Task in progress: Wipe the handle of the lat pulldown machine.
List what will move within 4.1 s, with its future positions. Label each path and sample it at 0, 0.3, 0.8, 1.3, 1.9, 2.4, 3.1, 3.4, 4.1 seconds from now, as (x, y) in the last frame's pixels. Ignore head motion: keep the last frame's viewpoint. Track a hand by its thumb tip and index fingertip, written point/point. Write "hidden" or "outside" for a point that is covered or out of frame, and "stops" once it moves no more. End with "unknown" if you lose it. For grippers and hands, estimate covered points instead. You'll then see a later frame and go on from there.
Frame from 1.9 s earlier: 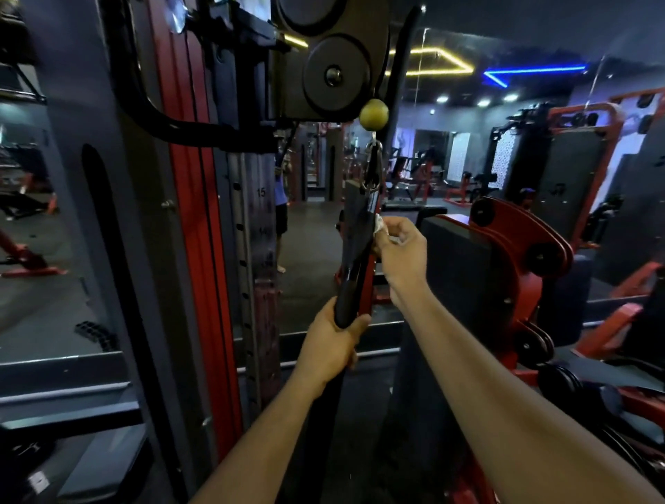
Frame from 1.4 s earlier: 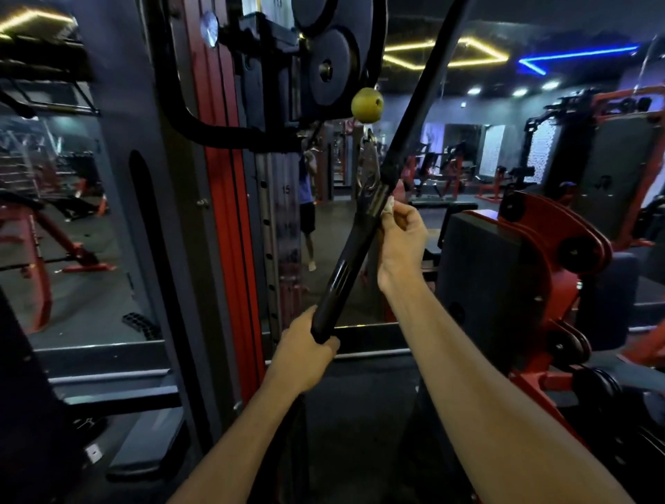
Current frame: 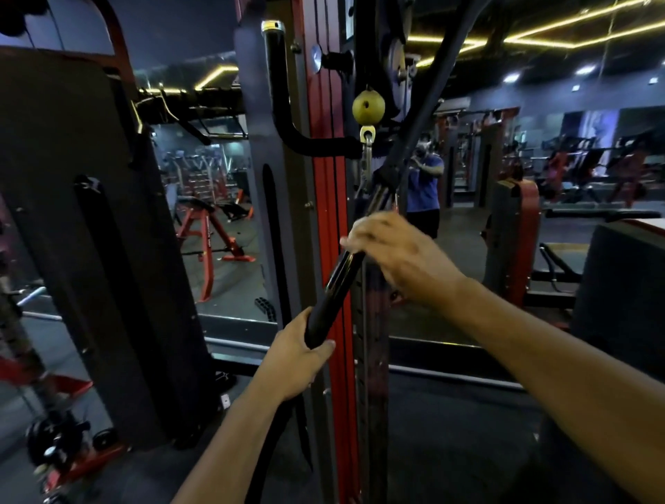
black lat pulldown bar: (374, 210) (372, 214) (366, 211) (367, 236) (374, 233) (379, 236) (364, 244) (365, 252) (348, 275)
crumpled white wipe: (346, 243) (326, 260) (348, 223) (384, 235) (363, 276) (371, 276) (377, 242) (377, 237) hidden
left hand: (333, 340)/(330, 318) (305, 338)/(308, 319) (282, 331)/(285, 312) (308, 350)/(311, 327) (315, 353)/(313, 337) (323, 345)/(317, 318) (335, 345)/(326, 317) (350, 352)/(340, 341) (348, 358)/(333, 342)
right hand: (371, 255)/(348, 236) (356, 265)/(336, 246) (366, 240)/(348, 218) (377, 244)/(379, 240) (360, 247)/(352, 240) (363, 276)/(355, 257) (384, 245)/(386, 241) (382, 245)/(380, 231) (363, 260)/(350, 252)

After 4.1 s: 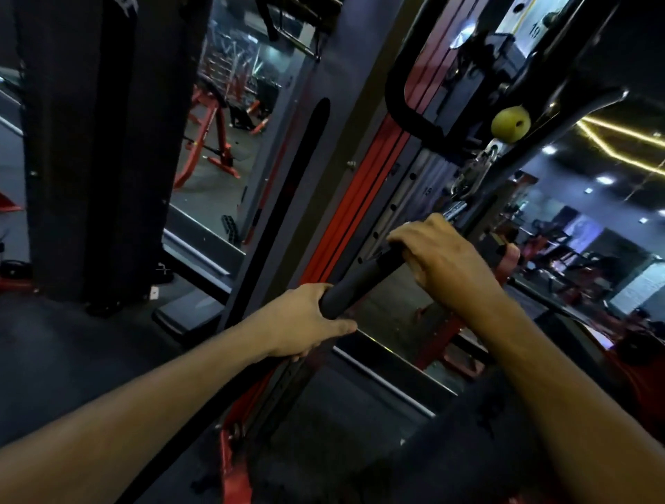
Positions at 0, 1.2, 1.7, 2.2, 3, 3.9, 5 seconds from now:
black lat pulldown bar: (393, 256) (412, 227) (408, 222) (395, 226) (398, 226) (382, 235) (391, 226)
crumpled white wipe: hidden (384, 233) (383, 235) (361, 240) (367, 241) (283, 302) (352, 242)
left hand: (358, 325)/(346, 304) (310, 345)/(311, 322) (308, 346)/(310, 320) (301, 342)/(305, 313) (281, 353)/(291, 318) (250, 375)/(265, 342) (245, 363)/(253, 332)
right hand: (410, 249)/(400, 235) (382, 273)/(368, 235) (379, 262)/(377, 247) (362, 253)/(358, 243) (366, 260)/(362, 242) (280, 330)/(275, 303) (349, 273)/(348, 248)

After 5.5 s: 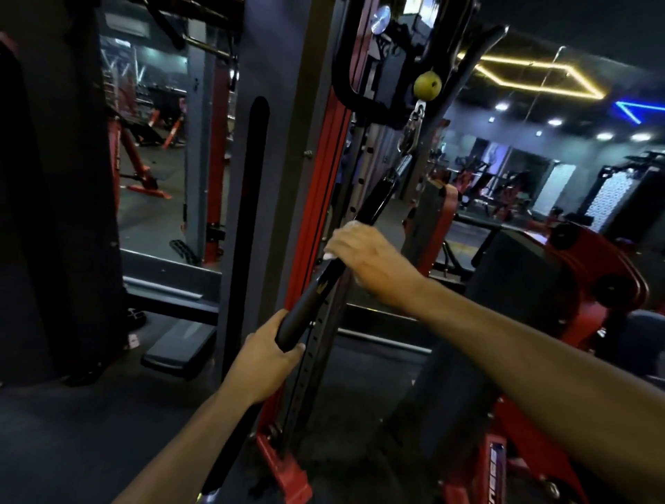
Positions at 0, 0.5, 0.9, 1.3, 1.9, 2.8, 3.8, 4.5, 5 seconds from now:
black lat pulldown bar: (375, 202) (372, 205) (379, 194) (366, 214) (361, 219) (361, 218) (363, 219) (363, 218) (367, 212)
crumpled white wipe: (330, 254) (319, 258) (347, 222) (344, 247) (357, 254) (363, 271) (348, 242) (370, 199) (365, 197)
left hand: (303, 344)/(300, 323) (300, 342)/(295, 320) (302, 344)/(296, 321) (303, 348)/(297, 323) (300, 351)/(297, 341) (304, 353)/(302, 346) (311, 352)/(309, 344) (315, 350)/(312, 345) (322, 345)/(314, 341)
right hand: (342, 259)/(330, 250) (336, 274)/(319, 262) (356, 233)/(346, 221) (357, 267)/(354, 248) (356, 261)/(346, 255) (361, 265)/(360, 263) (388, 224)/(353, 229) (390, 211)/(382, 203) (394, 198)/(368, 195)

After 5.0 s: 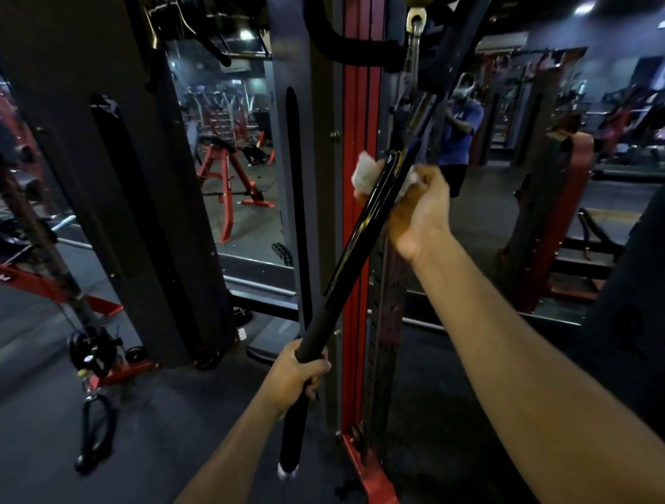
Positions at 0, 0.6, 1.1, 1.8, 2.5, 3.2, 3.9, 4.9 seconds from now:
black lat pulldown bar: (383, 193) (393, 197) (406, 205) (419, 227) (357, 224) (338, 216) (341, 219) (339, 209)
crumpled white wipe: (367, 174) (363, 225) (386, 195) (357, 300) (339, 315) (267, 301) (254, 326) (275, 272)
left hand: (331, 367)/(323, 361) (344, 375)/(336, 370) (347, 390)/(340, 385) (355, 422)/(356, 412) (277, 424)/(277, 405) (262, 413)/(254, 405) (262, 415)/(254, 409) (248, 418)/(242, 410)
right hand: (407, 167)/(372, 170) (408, 189)/(363, 202) (426, 184)/(374, 187) (395, 286)/(352, 290) (340, 313)/(345, 281) (291, 332)/(258, 307) (266, 352)/(241, 328) (300, 290)/(272, 267)

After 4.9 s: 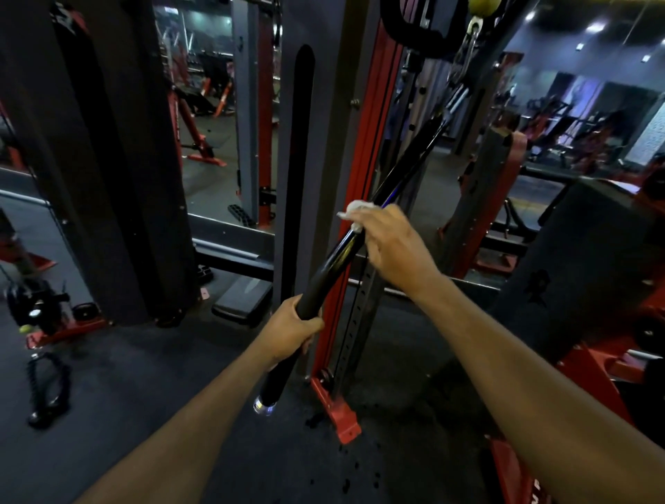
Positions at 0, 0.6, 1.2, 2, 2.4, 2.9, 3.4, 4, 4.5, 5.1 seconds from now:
black lat pulldown bar: (407, 166) (407, 153) (397, 153) (367, 114) (360, 91) (358, 99) (386, 146) (430, 184) (445, 213) (504, 151)
crumpled white wipe: (357, 211) (369, 185) (370, 189) (269, 164) (259, 123) (262, 137) (323, 212) (394, 249) (421, 272) (506, 272)
left hand: (320, 325)/(318, 318) (314, 322)/(311, 314) (298, 318)/(294, 305) (181, 270)/(165, 255) (141, 216)/(120, 203) (159, 239)/(147, 229) (264, 339)/(272, 314) (328, 269)/(360, 263) (454, 217)/(479, 216) (509, 244)/(524, 227)
right hand: (377, 226)/(356, 207) (387, 197)/(369, 181) (373, 203)/(367, 187) (279, 179)/(266, 156) (252, 157)/(230, 127) (270, 165)/(258, 143) (328, 234)/(322, 218) (382, 268)/(395, 244) (420, 295)/(425, 267) (486, 285)/(506, 267)

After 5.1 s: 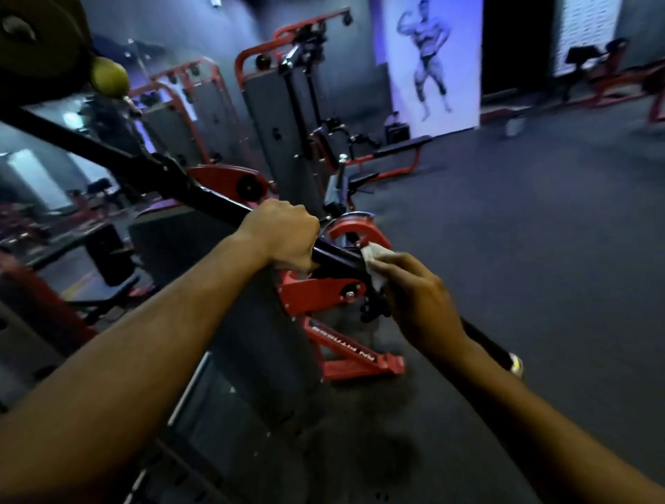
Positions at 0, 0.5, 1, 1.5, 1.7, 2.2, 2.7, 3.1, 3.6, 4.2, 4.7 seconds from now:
black lat pulldown bar: (226, 211) (209, 199) (186, 187) (186, 184) (190, 183) (256, 181) (304, 183) (312, 216) (321, 217) (329, 237) (354, 254)
crumpled white wipe: (376, 261) (416, 253) (310, 203) (440, 200) (434, 188) (487, 190) (453, 217) (485, 300) (454, 296) (476, 347) (473, 382)
left hand: (319, 258)/(299, 243) (298, 247)/(300, 229) (281, 215)/(270, 211) (298, 207)/(278, 201) (301, 207)/(289, 189) (357, 200)/(347, 182) (352, 225)/(347, 204) (355, 254)/(346, 248) (355, 260)/(347, 253) (343, 269)/(347, 267) (361, 293)/(328, 290)
right hand: (382, 282)/(370, 260) (422, 271)/(411, 253) (316, 233)/(303, 213) (449, 236)/(434, 198) (435, 222)/(421, 186) (502, 214)/(484, 193) (463, 223)/(445, 208) (490, 305)/(474, 305) (458, 293)/(445, 301) (474, 342)/(488, 334) (476, 379)/(485, 384)

